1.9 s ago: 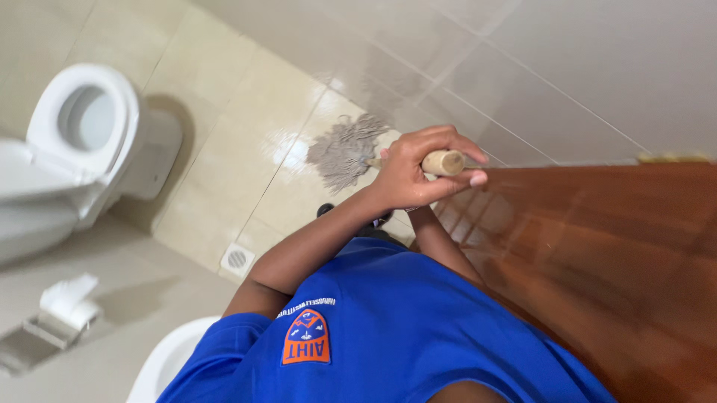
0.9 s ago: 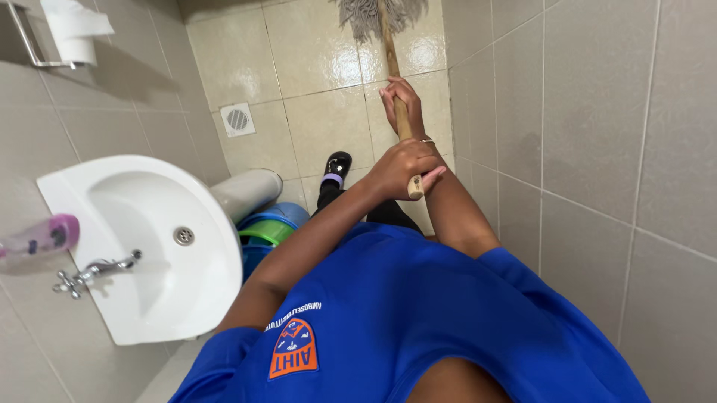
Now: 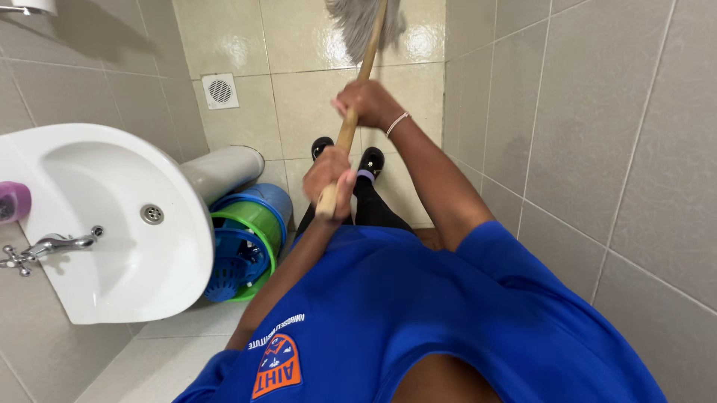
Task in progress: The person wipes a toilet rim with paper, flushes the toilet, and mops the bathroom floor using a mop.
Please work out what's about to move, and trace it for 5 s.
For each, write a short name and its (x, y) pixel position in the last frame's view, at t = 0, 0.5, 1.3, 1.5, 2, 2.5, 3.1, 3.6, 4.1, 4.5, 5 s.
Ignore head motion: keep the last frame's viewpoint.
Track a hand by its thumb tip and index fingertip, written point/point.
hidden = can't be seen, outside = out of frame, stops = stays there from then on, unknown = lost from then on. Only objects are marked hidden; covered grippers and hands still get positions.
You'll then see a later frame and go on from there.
string mop with wooden handle: (363, 78) (400, 57) (235, 48) (203, 51) (173, 115) (327, 95) (244, 105) (189, 76) (144, 150) (201, 175) (246, 169)
left hand: (359, 168)/(354, 179) (354, 110)/(354, 131) (306, 140)/(293, 149) (292, 121)/(286, 130) (161, 189)/(160, 215) (296, 167)/(297, 179) (261, 188)/(252, 192) (266, 143)/(254, 149) (154, 189)/(158, 214) (156, 223)/(165, 244) (235, 211)/(227, 229)
right hand: (337, 104)/(354, 111) (358, 59)/(370, 74) (256, 65)/(274, 80) (222, 72)/(236, 77) (203, 133)/(223, 134) (320, 109)/(335, 115) (255, 128)/(278, 126) (216, 105)/(224, 95) (183, 156)/(201, 148) (226, 153)/(237, 147) (267, 158)/(279, 157)

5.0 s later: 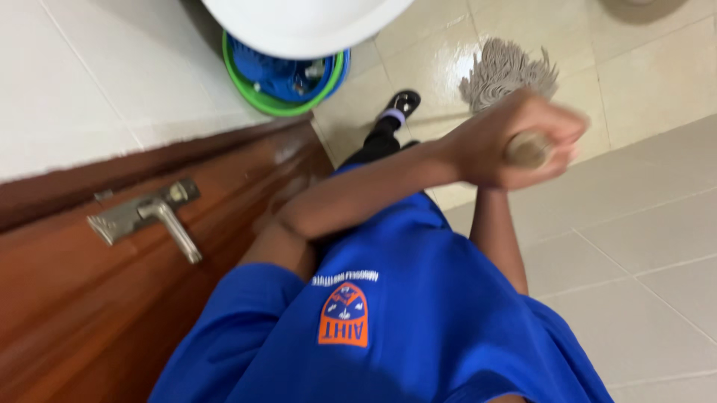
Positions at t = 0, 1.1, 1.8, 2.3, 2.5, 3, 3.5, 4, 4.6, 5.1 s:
string mop with wooden handle: (512, 101) (434, 76) (498, 121) (456, 71) (453, 64) (431, 116) (385, 155) (365, 182) (436, 123) (451, 126)
left hand: (566, 158)/(526, 147) (470, 166)/(444, 171) (496, 105)/(468, 112) (458, 178)/(436, 164) (476, 192)/(462, 181) (491, 197)/(467, 210) (418, 223)/(396, 244) (427, 271)/(406, 288) (420, 209)/(416, 217) (430, 216)/(410, 220)
right hand: (478, 94)/(479, 105) (402, 78)/(415, 90) (469, 104)/(477, 119) (441, 73)/(441, 95) (437, 57)/(439, 73) (400, 116)/(422, 123) (365, 147)/(388, 150) (354, 179)/(376, 181) (412, 131)/(425, 132) (424, 127)/(440, 133)

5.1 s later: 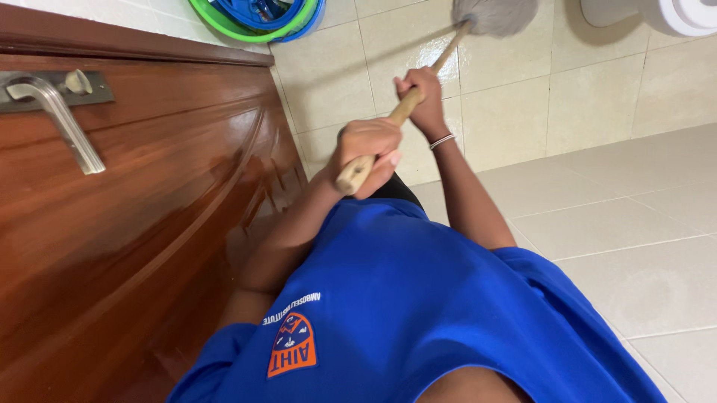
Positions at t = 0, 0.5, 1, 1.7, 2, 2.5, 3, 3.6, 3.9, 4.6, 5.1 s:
string mop with wooden handle: (429, 74) (332, 107) (330, 128) outside outside (576, 11) (441, 94) (334, 164) (402, 156) (476, 133) (399, 203)
left hand: (395, 158)/(373, 159) (363, 227)/(329, 229) (293, 215)/(277, 232) (552, 93)/(534, 110) (567, 83)/(546, 99) (561, 84)/(543, 92) (457, 185)/(435, 196) (420, 238)/(405, 261) (469, 242)/(467, 268) (540, 227)/(532, 245) (535, 224)/(529, 249)
right hand: (397, 79)/(411, 89) (317, 109)/(337, 117) (298, 147)/(318, 148) (446, 21)/(462, 28) (477, 21)/(492, 28) (513, 28)/(528, 36) (384, 120)/(403, 109) (329, 191)/(344, 173) (380, 190)/(396, 173) (438, 156)/(453, 137) (393, 209)/(401, 192)

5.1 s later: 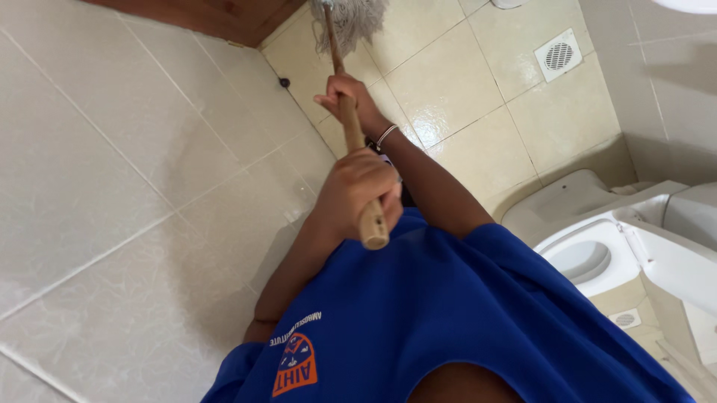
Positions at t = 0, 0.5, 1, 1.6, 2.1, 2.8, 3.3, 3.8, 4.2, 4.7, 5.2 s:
string mop with wooden handle: (341, 81) (359, 166) (462, 157) (385, 195) (324, 202) (404, 183) (500, 167) (464, 166) (430, 202) (494, 205) (567, 213)
left hand: (398, 198)/(375, 203) (402, 258)/(388, 281) (461, 257)/(445, 273) (427, 320)/(401, 332) (386, 286)/(380, 299) (384, 295)/(388, 298) (509, 278)/(484, 285) (560, 317)/(548, 308) (490, 323)/(471, 337) (465, 304)/(454, 307) (551, 299)/(533, 300)
right hand: (315, 97)/(338, 98) (331, 184)/(352, 174) (422, 156)/(439, 159) (361, 191)/(382, 189) (316, 202)/(332, 196) (378, 186)/(394, 185) (468, 144)/(473, 159) (458, 140)/(450, 152) (392, 191)/(408, 196) (447, 193)/(460, 198) (510, 188)/(524, 197)

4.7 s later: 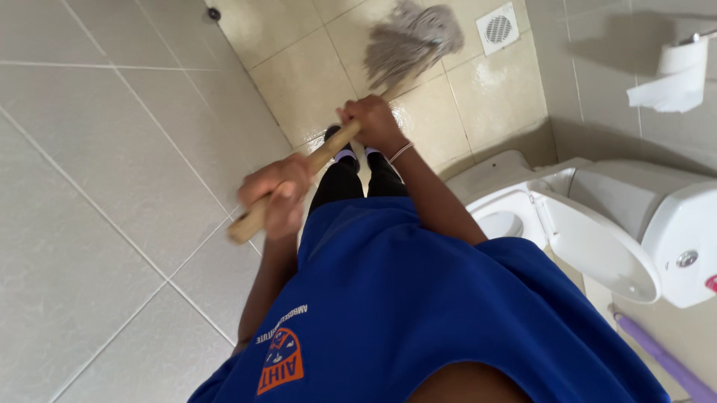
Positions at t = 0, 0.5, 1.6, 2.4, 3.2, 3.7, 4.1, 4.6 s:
string mop with wooden handle: (370, 110) (453, 135) (332, 258) (420, 205) (304, 217) (303, 293) (346, 275) (407, 262)
left hand: (292, 188)/(293, 201) (410, 206)/(395, 210) (348, 373)/(338, 383) (397, 314)/(389, 311) (357, 288)/(349, 301) outside (306, 390)/(313, 397) (378, 363)/(373, 364)
right hand: (340, 115)/(355, 123) (414, 124)/(428, 135) (305, 247)/(324, 244) (384, 184)/(402, 190) (287, 203)/(305, 196) (302, 285)/(307, 281) (337, 262)/(340, 261) (387, 243)/(394, 241)

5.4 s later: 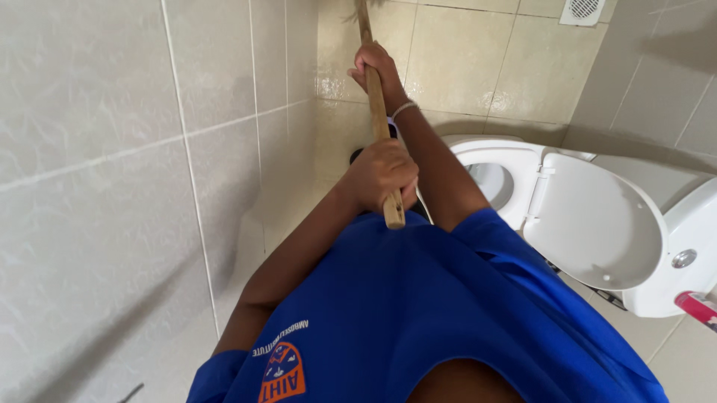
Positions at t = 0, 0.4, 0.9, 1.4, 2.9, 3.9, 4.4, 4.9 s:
string mop with wooden handle: (371, 67) (328, 135) (349, 172) (478, 147) (382, 193) (351, 259) (328, 255) (315, 311)
left hand: (410, 188)/(399, 189) (358, 250)/(343, 265) (294, 297)/(288, 312) (434, 231)/(426, 234) (395, 323)/(372, 342) (303, 375)/(294, 380) (347, 357)/(337, 362) outside
right hand: (351, 69)/(369, 71) (316, 137)/(334, 138) (325, 180)/(336, 176) (436, 147)/(444, 148) (348, 188)/(364, 189) (337, 224)/(345, 228) (321, 221)/(334, 222) (311, 271)/(319, 276)

